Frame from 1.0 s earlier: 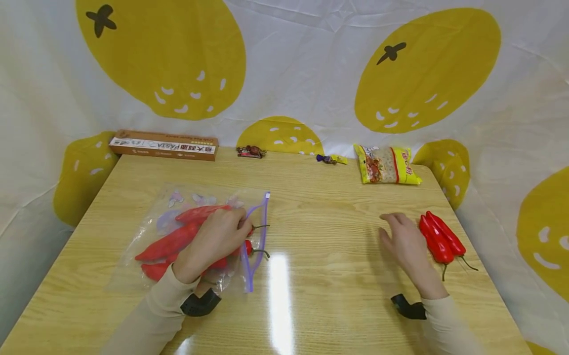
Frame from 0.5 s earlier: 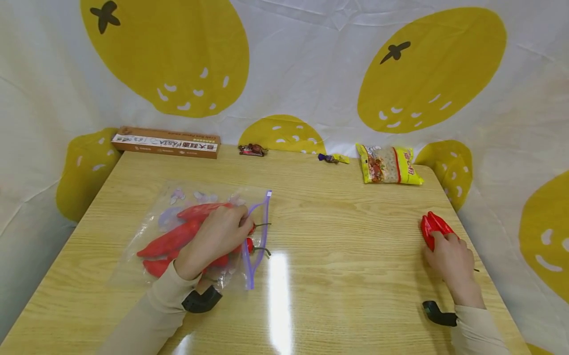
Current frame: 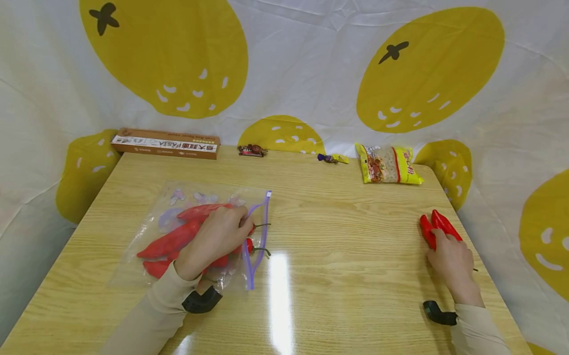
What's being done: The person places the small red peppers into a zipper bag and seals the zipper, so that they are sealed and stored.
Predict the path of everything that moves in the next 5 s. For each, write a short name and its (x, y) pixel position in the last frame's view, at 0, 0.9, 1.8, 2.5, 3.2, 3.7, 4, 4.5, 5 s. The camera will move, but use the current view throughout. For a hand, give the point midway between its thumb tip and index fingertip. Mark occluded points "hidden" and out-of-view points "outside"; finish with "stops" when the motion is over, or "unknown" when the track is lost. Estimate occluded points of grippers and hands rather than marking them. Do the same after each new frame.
small red pepper: (431, 236) (313, 233) (254, 236) hidden hidden hidden hidden hidden hidden
small red pepper: (448, 230) (448, 230) (448, 230) (448, 230) (448, 230) (448, 230) (446, 231) (442, 228) (355, 216)
right hand: (436, 243) (322, 238) (262, 239) (240, 236) (270, 225) (392, 214) (453, 228) (451, 237) (364, 226)

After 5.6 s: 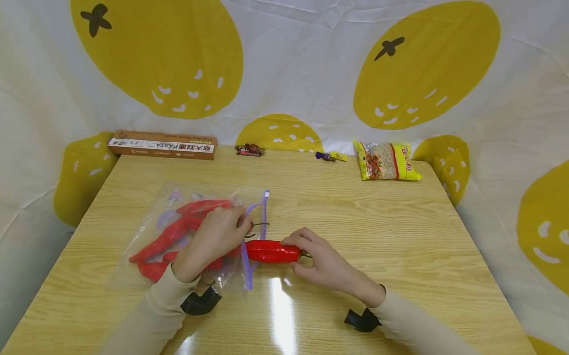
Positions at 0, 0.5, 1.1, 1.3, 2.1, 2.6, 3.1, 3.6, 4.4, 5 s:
clear zipper bag with purple seal: (193, 239) (193, 239) (192, 239) (192, 239) (193, 238) (219, 243) (273, 236) (290, 222) (286, 240) (285, 243)
small red pepper: (269, 251) (241, 258) (221, 257) hidden hidden hidden hidden hidden hidden hidden
left hand: (242, 226) (244, 225) (242, 225) (242, 225) (242, 230) (253, 243) (237, 252) (217, 184) (304, 184) (355, 207)
right hand: (286, 257) (256, 262) (237, 253) (231, 254) (282, 230) (286, 229) (344, 217) (373, 186) (359, 195) (357, 203)

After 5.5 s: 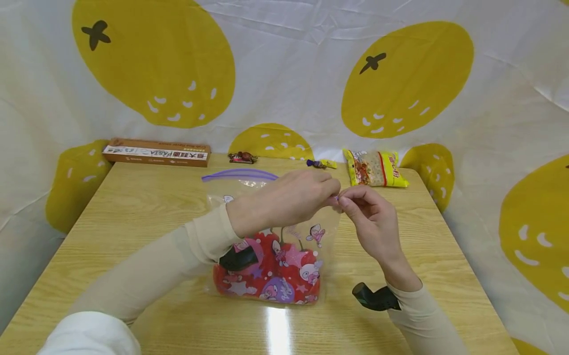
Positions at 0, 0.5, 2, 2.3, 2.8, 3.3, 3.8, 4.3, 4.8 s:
clear zipper bag with purple seal: (270, 243) (268, 245) (267, 248) (270, 248) (272, 248) (274, 247) (271, 244) (272, 258) (275, 265)
left hand: (335, 204) (328, 201) (291, 197) (271, 195) (234, 194) (213, 192) (218, 189) (231, 215) (235, 211)
right hand: (342, 202) (346, 200) (349, 202) (353, 201) (358, 200) (359, 201) (352, 187) (294, 210) (303, 229)

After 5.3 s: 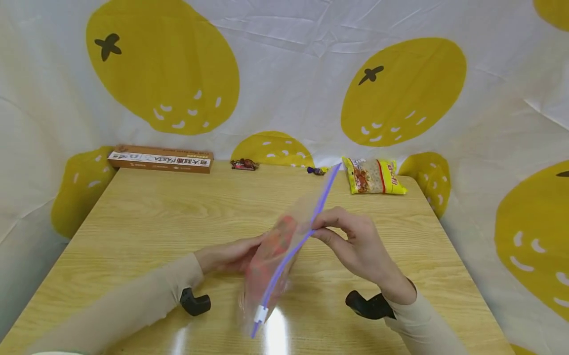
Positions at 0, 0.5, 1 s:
clear zipper bag with purple seal: (281, 254) (286, 238) (273, 234)
left hand: (273, 243) (239, 219) (228, 206)
right hand: (315, 234) (347, 213) (322, 223)

